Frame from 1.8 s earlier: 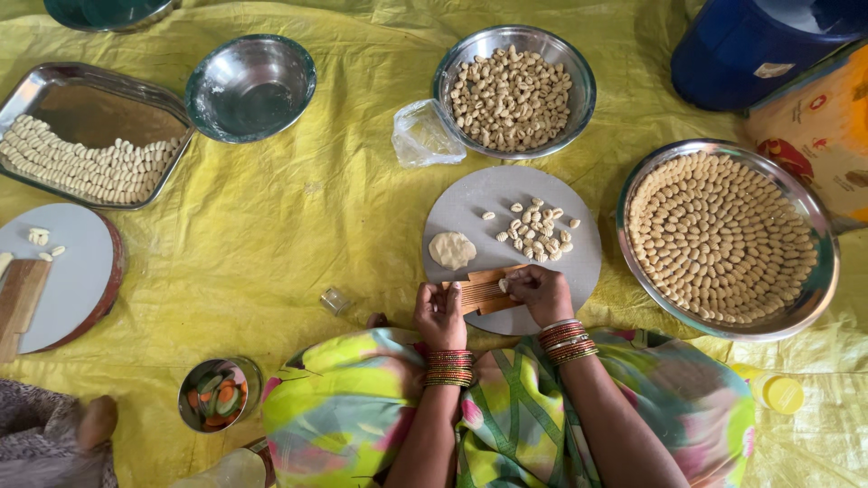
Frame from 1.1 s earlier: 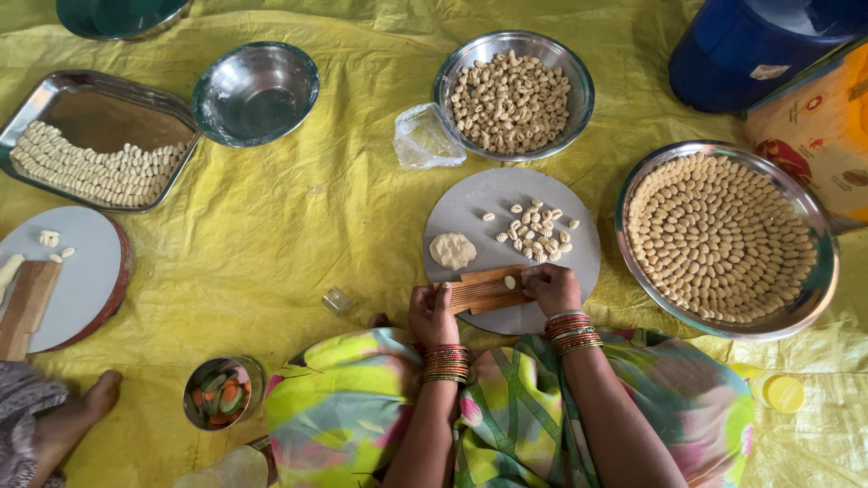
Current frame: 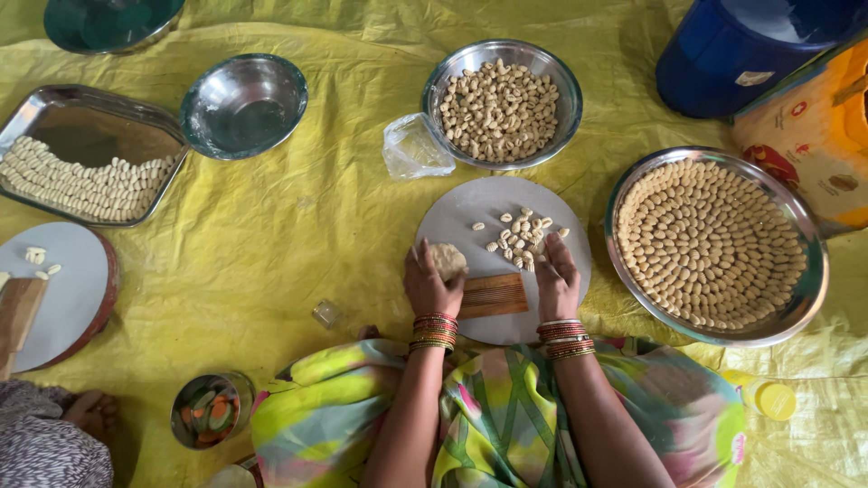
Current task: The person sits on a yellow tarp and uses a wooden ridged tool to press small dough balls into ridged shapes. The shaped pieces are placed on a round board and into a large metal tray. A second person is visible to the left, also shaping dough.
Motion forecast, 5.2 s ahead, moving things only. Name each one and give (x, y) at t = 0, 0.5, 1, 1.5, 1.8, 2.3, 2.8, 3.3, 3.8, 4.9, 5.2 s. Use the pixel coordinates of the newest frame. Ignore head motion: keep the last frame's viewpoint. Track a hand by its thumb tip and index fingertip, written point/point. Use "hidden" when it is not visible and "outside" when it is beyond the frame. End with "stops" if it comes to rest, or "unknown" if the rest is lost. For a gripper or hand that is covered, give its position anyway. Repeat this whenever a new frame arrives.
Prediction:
large lump of dough: (446, 260) (454, 260) (479, 280) (481, 305) (479, 306) (473, 303) (469, 302) (436, 280) (445, 260) stops
small dough piece: hidden hidden hidden hidden hidden hidden (527, 255) (521, 259) (515, 261) (491, 277) (490, 282)
left hand: (463, 268)/(423, 238) (463, 264)/(445, 244) (465, 255)/(459, 240) (488, 274)/(500, 293) (491, 278)/(488, 308) (489, 282)/(487, 293) (476, 272)/(489, 263) (415, 251)/(425, 261) (457, 255)/(437, 236) (484, 276)/(486, 274) (481, 278)/(482, 277)
right hand: (542, 257)/(552, 234) (509, 265)/(507, 251) (497, 277)/(490, 265) (499, 294)/(490, 286) (504, 291)/(493, 282) (504, 279)/(495, 269) (536, 254)/(538, 248) (535, 259)/(526, 253) (511, 270)/(513, 258) (499, 284)/(496, 269) (495, 287)/(494, 273)

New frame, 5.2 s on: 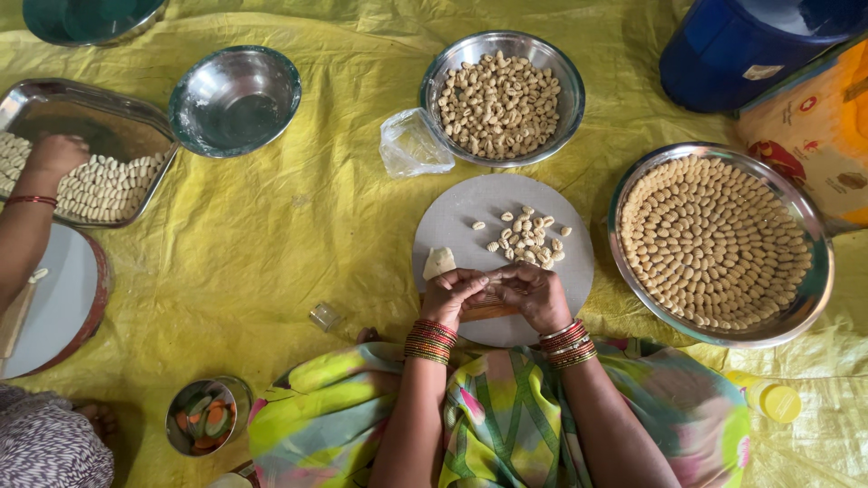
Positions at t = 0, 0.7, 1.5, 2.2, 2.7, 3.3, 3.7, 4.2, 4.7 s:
ridged wooden paddle: (480, 308) (480, 308) (480, 308) (471, 309) (463, 312) (450, 306) (450, 303) (451, 306) (459, 305)
small dough piece: (491, 285) (518, 270) (520, 264) (509, 270) (498, 281) (486, 292) (487, 292) (494, 291) (503, 289)
left hand: (482, 281)/(482, 279) (504, 308)/(506, 305) (447, 278)/(441, 260) (449, 304)/(414, 292) (433, 308)/(417, 302) (451, 295)/(442, 308) stops
right hand: (496, 291)/(495, 276) (513, 272)/(514, 261) (519, 267)/(520, 261) (507, 269)/(510, 268) (509, 274)/(502, 273) (489, 294)/(488, 286) (493, 294)/(493, 286) (499, 290)/(501, 285) (508, 287)/(509, 282)

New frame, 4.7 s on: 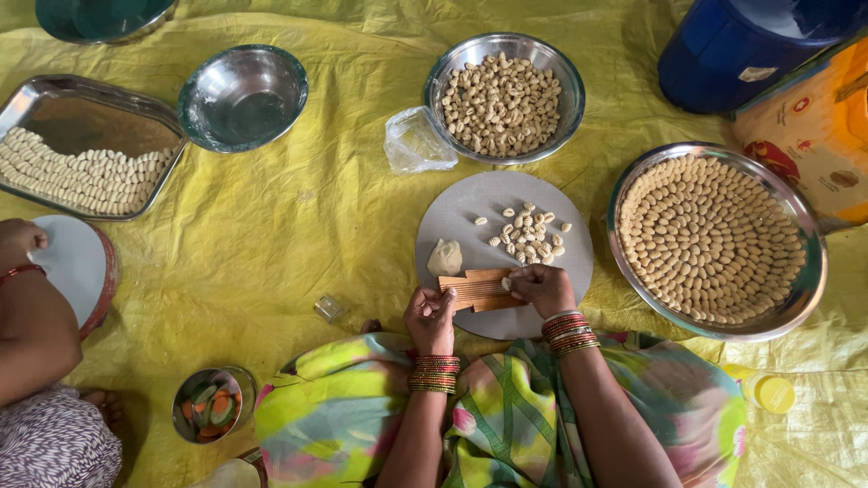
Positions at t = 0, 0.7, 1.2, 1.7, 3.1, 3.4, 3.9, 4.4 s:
ridged wooden paddle: (467, 291) (471, 296) (470, 296) (496, 287) stops
large lump of dough: (445, 258) (445, 258) (445, 258) (445, 258) (486, 296) (487, 296) (487, 293) (463, 255)
small dough piece: (507, 283) (513, 281) (515, 278) (557, 248) hidden hidden hidden hidden
left hand: (452, 289)/(443, 302) (440, 292)/(436, 305) (438, 302)/(435, 305) (441, 291)/(411, 277) (484, 268)/(502, 255) (477, 260)/(510, 260) (498, 270)/(504, 249) (454, 255)/(459, 240)
right hand: (512, 282)/(512, 277) (525, 278)/(522, 276) (505, 286)/(516, 276) (559, 254)/(559, 235) (501, 283)/(491, 271) (507, 284)/(494, 271) (511, 267)/(508, 254) (553, 244)/(554, 235)

